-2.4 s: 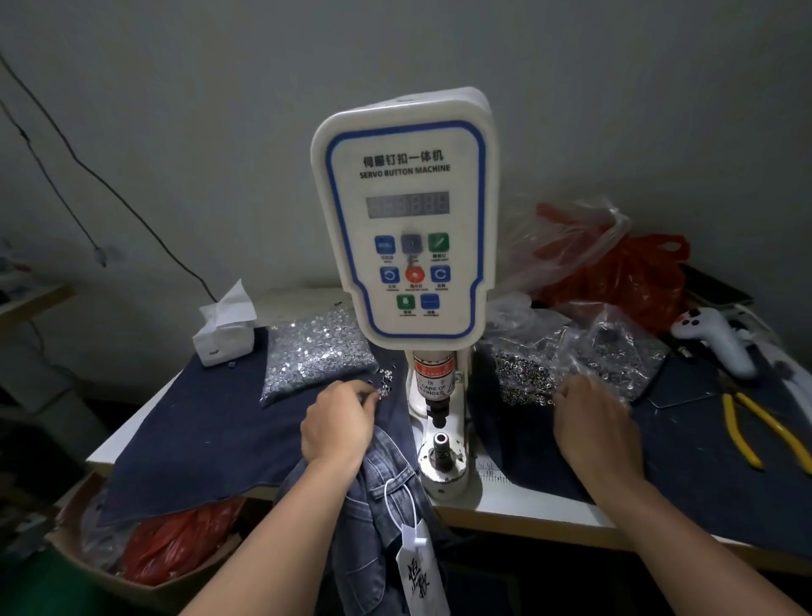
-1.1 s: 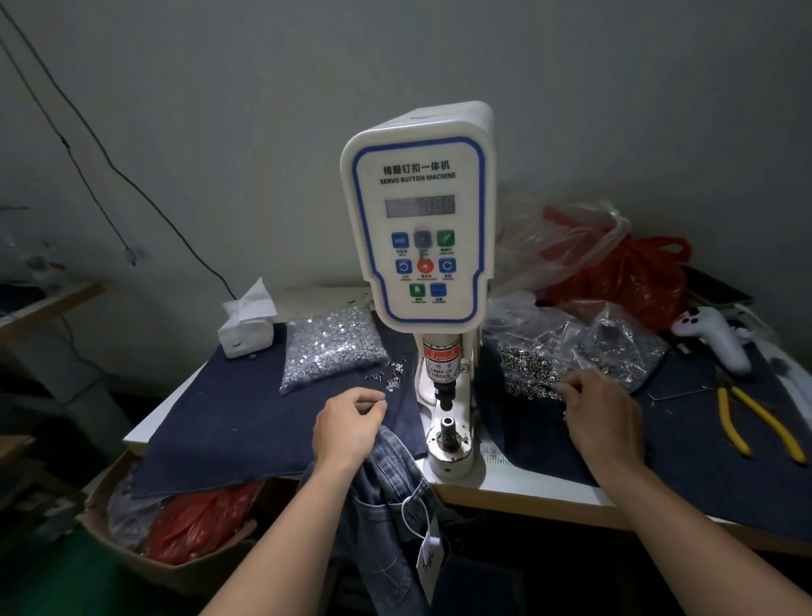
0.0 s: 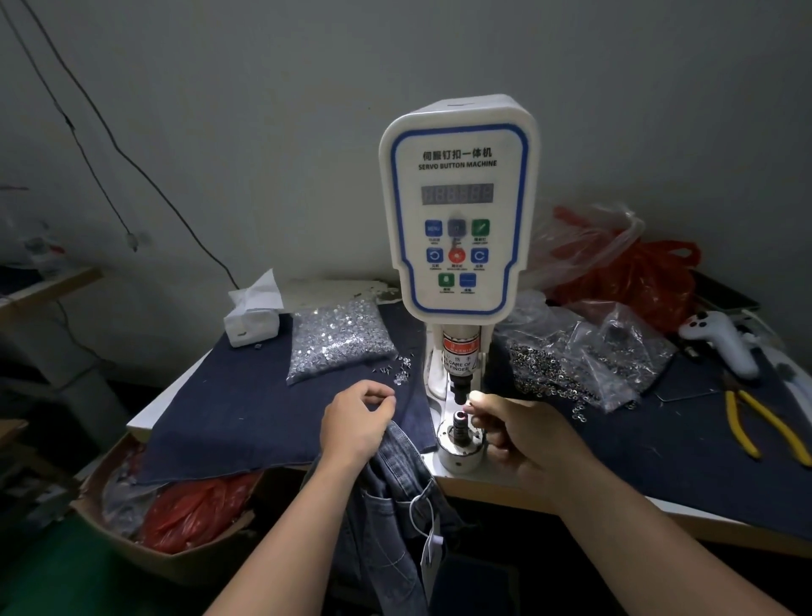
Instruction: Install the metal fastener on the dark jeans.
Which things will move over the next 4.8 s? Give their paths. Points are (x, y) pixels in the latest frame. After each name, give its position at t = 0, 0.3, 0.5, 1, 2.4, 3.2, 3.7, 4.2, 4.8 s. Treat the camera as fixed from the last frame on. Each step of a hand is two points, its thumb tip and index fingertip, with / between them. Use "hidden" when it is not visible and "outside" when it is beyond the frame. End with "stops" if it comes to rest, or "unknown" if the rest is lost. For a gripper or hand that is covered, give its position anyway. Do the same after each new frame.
dark denim jeans with paper tag: (391, 514) (390, 518) (392, 519) (416, 529) (425, 532) (468, 550) (461, 505) (456, 497) (453, 501)
left hand: (391, 397)/(393, 397) (390, 396)/(394, 397) (394, 396)/(398, 396) (437, 401)/(438, 403) (442, 367)/(443, 393) (472, 459)/(476, 455) (435, 409)/(451, 419) (438, 387)/(427, 415) (430, 393)/(443, 412)
right hand: (467, 401)/(464, 413) (463, 403)/(458, 415) (464, 399)/(458, 412) (518, 381)/(496, 394) (471, 495)/(477, 493) (524, 530)/(522, 514) (488, 420)/(512, 442) (487, 406)/(484, 430) (493, 417)/(501, 430)

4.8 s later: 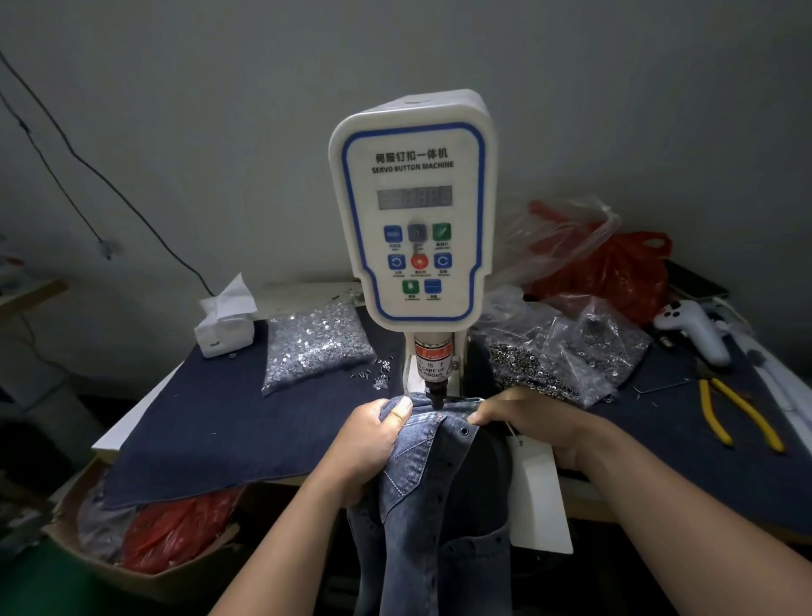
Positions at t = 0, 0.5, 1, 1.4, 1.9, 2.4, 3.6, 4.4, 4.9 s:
dark denim jeans with paper tag: (434, 508) (432, 506) (433, 504) (432, 503) (435, 520) (454, 539) (367, 511) (369, 511) (375, 523)
left hand: (408, 397)/(422, 416) (406, 402)/(422, 412) (409, 400)/(421, 416) (412, 397)/(429, 411) (420, 424)/(437, 440) (400, 444)/(421, 425) (354, 379)/(353, 383) (365, 374)/(366, 378) (370, 393)/(374, 390)
right hand: (470, 420)/(479, 433) (469, 424)/(476, 433) (472, 423)/(478, 432) (470, 423)/(472, 438) (471, 428)/(461, 442) (515, 453)/(494, 454) (548, 368)/(545, 380) (546, 361)/(548, 364) (502, 383)/(496, 384)

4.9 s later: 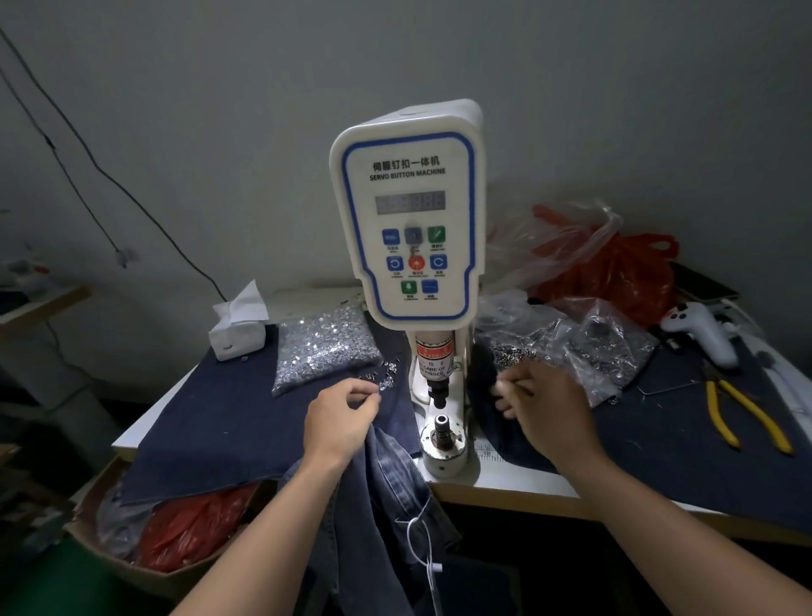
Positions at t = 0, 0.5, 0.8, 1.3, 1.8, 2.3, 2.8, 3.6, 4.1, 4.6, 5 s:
dark denim jeans with paper tag: (381, 521) (384, 543) (399, 547) (407, 550) (421, 557) (433, 558) (432, 560) (412, 562) (440, 611) (434, 555) (424, 552)
small silver rivet: hidden hidden hidden hidden (427, 407) (442, 412) (442, 413) hidden hidden hidden hidden
left hand: (376, 393)/(380, 391) (374, 428)/(377, 426) (388, 429)/(390, 427) (397, 428)/(401, 428) (425, 411)/(428, 412) (441, 410)/(440, 412) (441, 415)/(446, 417) (405, 406)/(412, 407) (381, 515)/(404, 504) (401, 428)/(428, 435) (378, 471)/(384, 409)
right hand: (505, 383)/(499, 384) (455, 410)/(455, 406) (443, 410)/(448, 417) (437, 407)/(439, 417) (525, 388)/(506, 390) (541, 388)/(518, 396) (538, 387)/(517, 399) (460, 470)/(463, 441) (495, 479)/(467, 474) (429, 514)/(443, 484) (469, 450)/(467, 465)

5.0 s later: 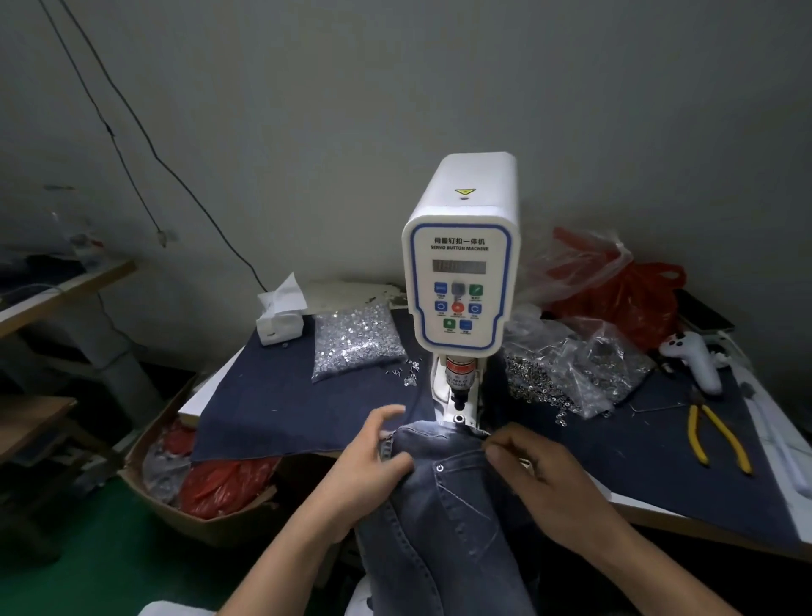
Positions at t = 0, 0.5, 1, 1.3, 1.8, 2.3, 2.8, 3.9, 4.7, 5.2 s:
dark denim jeans with paper tag: (444, 521) (459, 533) (462, 544) (463, 508) (463, 500) (462, 501) (463, 502) (458, 498) (396, 489) (405, 480)
left hand: (409, 457)/(416, 409) (434, 450)/(442, 463) (441, 465)/(433, 492) (429, 417)/(422, 444) (427, 408)/(426, 433) (433, 418)/(431, 414) (436, 417)/(434, 417) (418, 428)/(418, 419) (366, 387)/(374, 389) (404, 378)/(393, 392)
right hand: (484, 450)/(483, 461) (451, 454)/(468, 479) (479, 469)/(463, 472) (481, 418)/(488, 448) (489, 407)/(502, 430) (489, 411)/(500, 429) (496, 414)/(503, 429) (485, 411)/(482, 432) (553, 390)/(554, 397) (554, 391)/(556, 393)

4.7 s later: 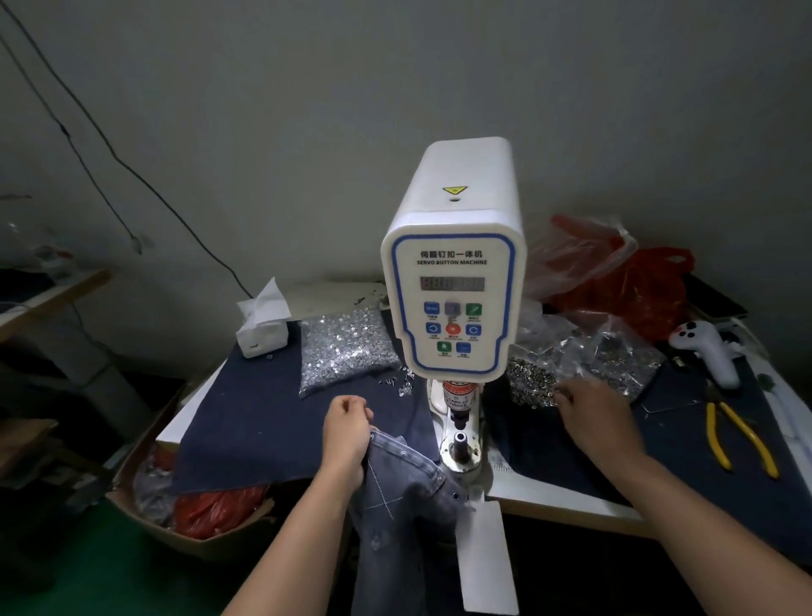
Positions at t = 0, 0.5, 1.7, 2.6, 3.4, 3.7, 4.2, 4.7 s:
dark denim jeans with paper tag: (396, 514) (405, 501) (397, 506) (449, 553) (460, 560) (458, 558) (448, 568) (470, 577)
small silver rivet: hidden hidden hidden (440, 429) (461, 434) (462, 434) hidden hidden
left hand: (358, 403)/(366, 405) (398, 388)/(387, 404) (381, 393)/(383, 384) (437, 435)/(440, 435) (457, 433)/(457, 438) (460, 432)/(462, 435) (429, 419)/(439, 426) (473, 468)/(471, 487)
right hand: (560, 395)/(561, 402) (561, 395)/(563, 398) (471, 436)/(466, 438) (463, 430)/(460, 433) (542, 446)/(521, 448) (540, 444)/(519, 451) (466, 538)/(471, 515) (484, 530)/(497, 526)

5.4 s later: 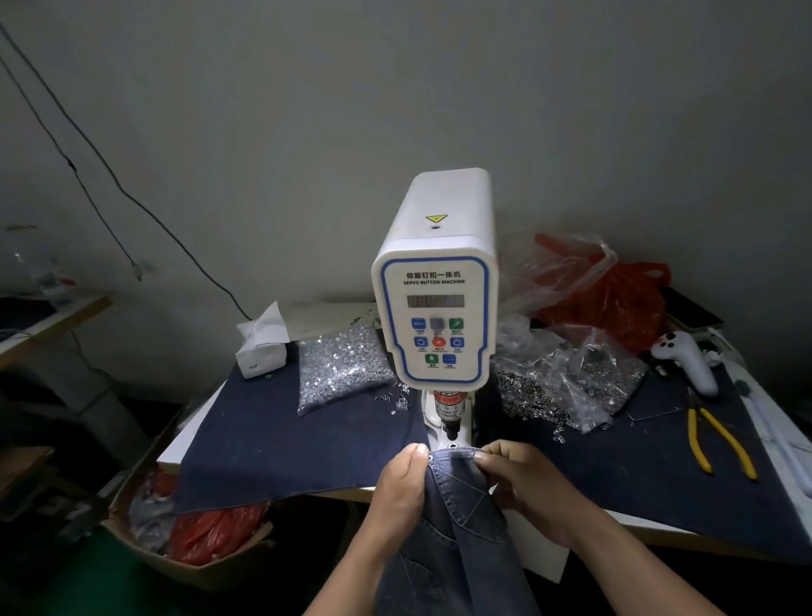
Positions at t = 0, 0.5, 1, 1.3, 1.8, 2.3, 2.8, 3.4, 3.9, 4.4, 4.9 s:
dark denim jeans with paper tag: (454, 540) (457, 535) (459, 539) (459, 535) (457, 538) (463, 552) (409, 502) (407, 508) (405, 525) (421, 555) (440, 567)
small metal fastener cap: hidden hidden hidden hidden hidden hidden hidden hidden hidden (474, 442) (453, 437)
small silver rivet: hidden hidden hidden hidden hidden hidden hidden hidden hidden (417, 442) (436, 448)
left hand: (425, 442)/(419, 470) (421, 443)/(420, 471) (425, 439)/(431, 468) (424, 441)/(425, 472) (426, 441)/(427, 472) (443, 480)/(421, 509) (385, 399)/(390, 399) (393, 402)/(392, 412) (388, 405)/(392, 401) (413, 446)/(415, 444) (433, 454)/(436, 454)
right hand: (468, 459)/(472, 470) (479, 450)/(485, 464) (482, 448)/(490, 461) (481, 450)/(489, 461) (477, 451)/(481, 467) (444, 477)/(459, 500) (543, 416)/(548, 417) (548, 408)/(547, 417) (553, 415)/(551, 418) (481, 433)/(476, 442) (450, 441)/(447, 447)

